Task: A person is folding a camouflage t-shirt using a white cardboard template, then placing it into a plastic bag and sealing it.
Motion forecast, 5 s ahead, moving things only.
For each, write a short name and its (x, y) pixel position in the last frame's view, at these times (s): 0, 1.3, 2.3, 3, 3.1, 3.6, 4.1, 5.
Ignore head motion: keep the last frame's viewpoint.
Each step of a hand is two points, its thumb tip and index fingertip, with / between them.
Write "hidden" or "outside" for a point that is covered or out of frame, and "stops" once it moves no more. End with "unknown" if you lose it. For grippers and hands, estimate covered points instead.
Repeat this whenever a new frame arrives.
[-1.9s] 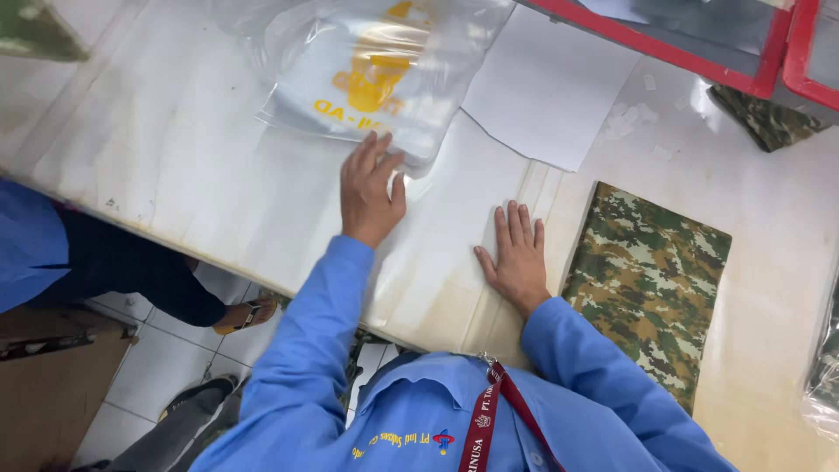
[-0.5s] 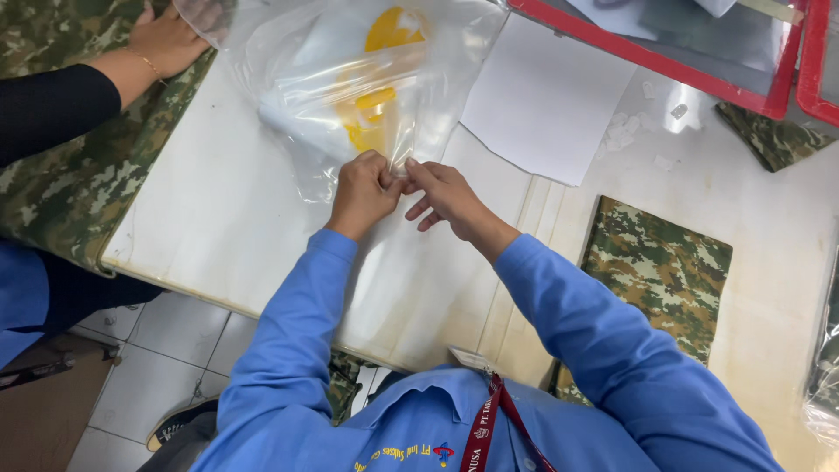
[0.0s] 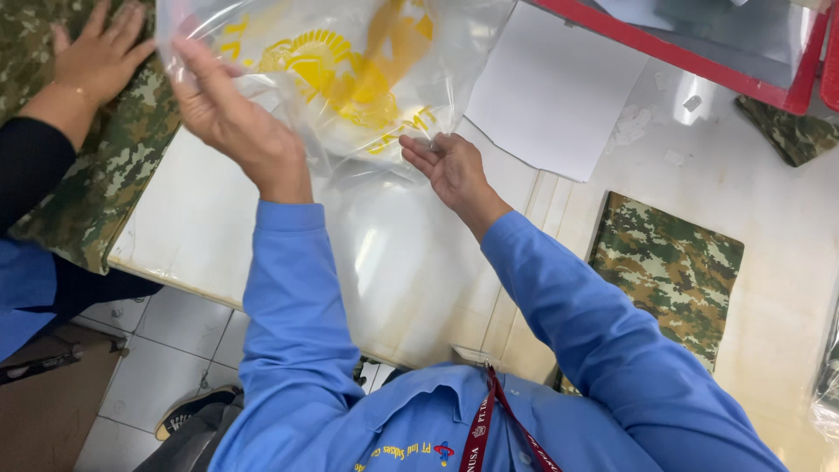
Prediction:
clear plastic bag with yellow emblem: (328, 79) (613, 313) (595, 297) (590, 293) (598, 293) (618, 306) (589, 289) (762, 297)
left hand: (208, 65)/(223, 55) (529, 342)/(521, 313) (522, 353)/(517, 322) (628, 377)/(642, 358) (642, 366)/(657, 350) (717, 340)/(692, 332) (661, 309)/(650, 313) (689, 416)/(697, 400)
right hand: (438, 149)/(440, 149) (652, 401)/(623, 394) (724, 313)/(726, 314) (714, 307)/(717, 304) (715, 308)/(721, 306) (705, 306)/(707, 324) (689, 321)/(700, 339) (680, 339)/(688, 302)

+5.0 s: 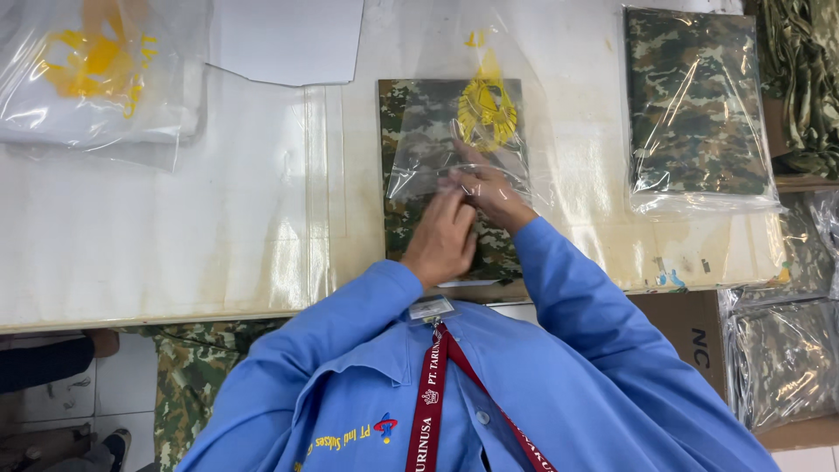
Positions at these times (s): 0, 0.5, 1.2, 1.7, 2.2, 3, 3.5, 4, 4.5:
clear plastic bag with yellow emblem: (472, 105) (463, 68) outside (438, 11) (471, 1) outside outside (500, 17) (498, 68)
folded camouflage t-shirt: (452, 180) (452, 180) (452, 180) (452, 180) (452, 180) (471, 179) (472, 170) (478, 176) (478, 176)
left hand: (477, 241)/(472, 223) (446, 198)/(415, 156) (424, 95)/(403, 37) (455, 190)/(456, 143) (483, 127)/(494, 84) (540, 77)/(538, 80) (536, 112)/(535, 114) (396, 128)/(397, 129) (396, 171)/(399, 175)
right hand: (448, 178)/(453, 145) (494, 201)/(525, 158) (458, 78)/(497, 30) (468, 108)/(487, 60) (552, 124)/(575, 105) (537, 115)/(532, 109) (540, 122)/(553, 99) (546, 147)/(548, 142) (560, 194)/(562, 188)

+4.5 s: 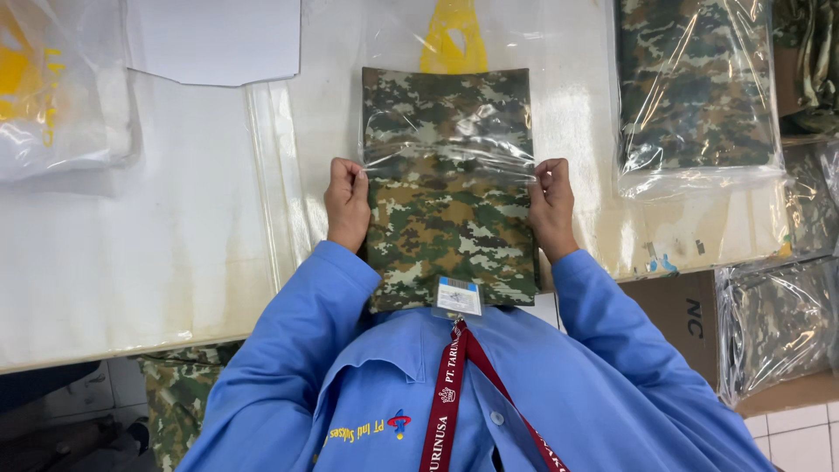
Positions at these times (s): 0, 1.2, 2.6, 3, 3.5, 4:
clear plastic bag with yellow emblem: (448, 66) (445, 191) (708, 69) (681, 50) (600, 52) (600, 52)
folded camouflage t-shirt: (450, 190) (444, 185) (708, 58) (678, 44) (600, 50) (600, 50)
camouflage t-shirt: (177, 400) (177, 400) (177, 400) (177, 400) (177, 400) outside
left hand: (355, 180)/(359, 184) (362, 292)/(367, 289) (511, 250)/(544, 209) (380, 279)/(336, 254) (325, 308)/(308, 299) outside
right hand: (539, 187)/(541, 182) (539, 287)/(532, 282) (760, 162)/(772, 165) (756, 126)/(737, 123) (420, 254)/(410, 235) (219, 169)/(203, 158)

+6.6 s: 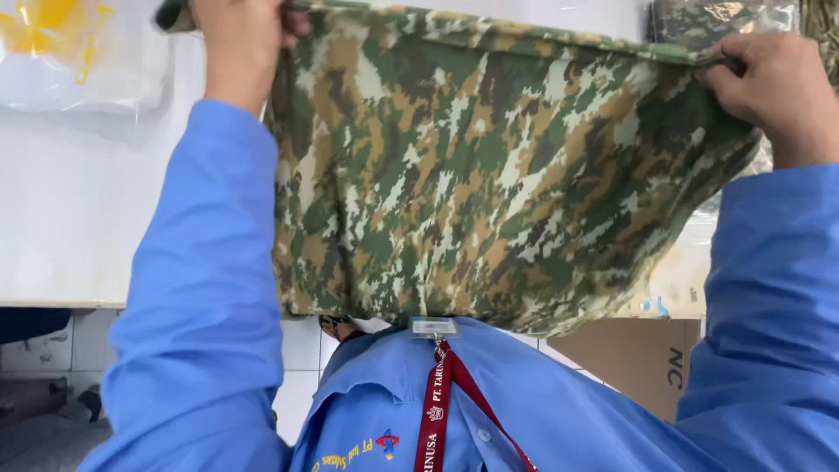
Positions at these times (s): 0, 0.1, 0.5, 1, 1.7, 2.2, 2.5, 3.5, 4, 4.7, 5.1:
camouflage t-shirt: (485, 170) (480, 171) (461, 140) (450, 142) (444, 150) stops
right hand: (710, 75)/(715, 72) (690, 71)/(697, 67) (597, 101)/(621, 73) (618, 97)/(648, 54) (686, 247)/(690, 250) (608, 183)/(621, 174) (522, 142)/(556, 99) (236, 28)/outside (237, 23)/outside outside outside

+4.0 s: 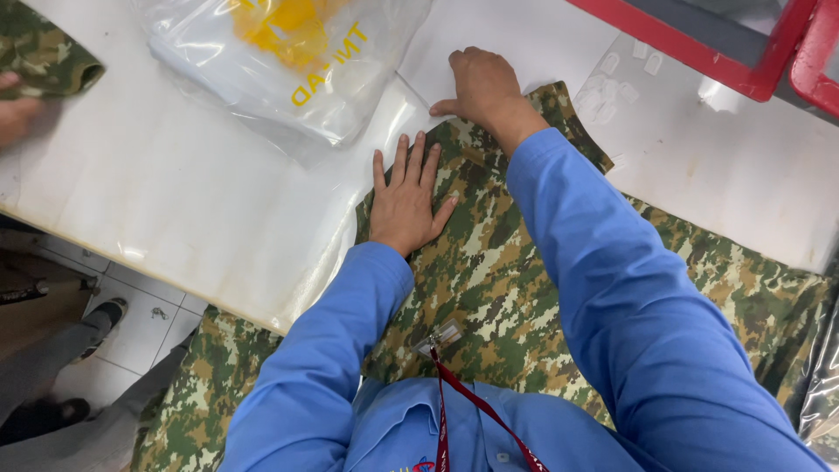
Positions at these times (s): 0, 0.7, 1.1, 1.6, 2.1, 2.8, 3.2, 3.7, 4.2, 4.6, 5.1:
camouflage t-shirt: (524, 295) (524, 295) (524, 295) (524, 295) (544, 288) (559, 347) (559, 347) (567, 310) (566, 299) (541, 295) (540, 299)
white cardboard template: (505, 39) (528, 39) (558, 30) (501, 68) (454, 35) (372, 371) (418, 409) (524, 340) (545, 341) (493, 308) (496, 302)
left hand: (459, 205)/(438, 152) (462, 210)/(447, 159) (464, 216)/(448, 163) (440, 116)/(447, 120) (361, 65)/(389, 66) (278, 309)/(299, 263) (285, 342)/(325, 289) (433, 226)/(438, 204) (307, 282)/(302, 265) (331, 341)/(291, 301) (322, 356)/(288, 319)
right hand: (432, 120)/(463, 86) (483, 85)/(472, 83) (545, 75)/(530, 63) (465, 152)/(463, 139) (495, 173)/(518, 126) (691, 255)/(623, 235) (687, 343)/(584, 298) (619, 376)/(620, 359) (637, 400)/(642, 381) (588, 356)/(598, 342) (588, 349)/(600, 339)

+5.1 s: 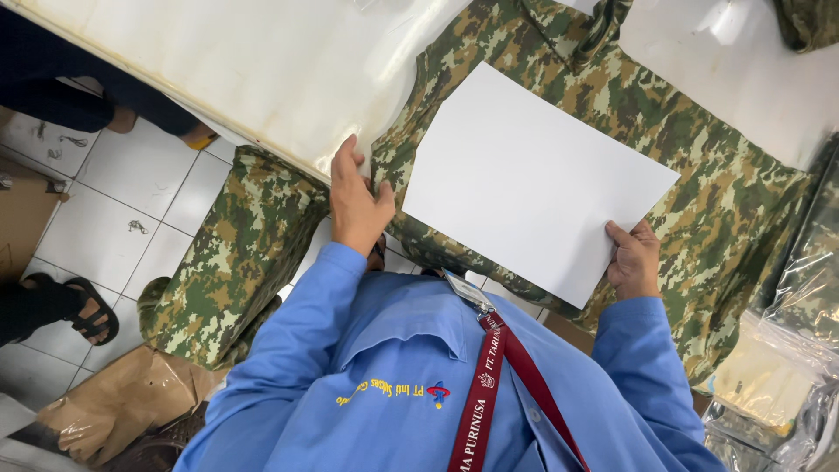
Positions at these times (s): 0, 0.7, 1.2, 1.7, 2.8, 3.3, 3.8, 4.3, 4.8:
camouflage t-shirt: (577, 177) (574, 177) (577, 179) (590, 187) (590, 187) (590, 187) (590, 187) (596, 183) (608, 195)
white cardboard template: (531, 184) (532, 178) (530, 180) (532, 185) (502, 165) (510, 157) (501, 160) (498, 155) (477, 171)
left hand: (383, 192)/(355, 146) (361, 203)/(344, 188) (367, 208)/(340, 175) (472, 119)/(467, 75) (364, 205)/(377, 184) (464, 177)/(474, 148) (483, 132)/(467, 93) (498, 126)/(487, 74) (488, 136)/(479, 83)
right hand: (612, 230)/(623, 222) (610, 228)/(622, 222) (609, 226)/(621, 220) (610, 230)/(618, 218) (586, 215)/(596, 206) (586, 205)/(597, 196) (583, 200)/(590, 199) (623, 61)/(595, 18) (568, 171)/(572, 181)

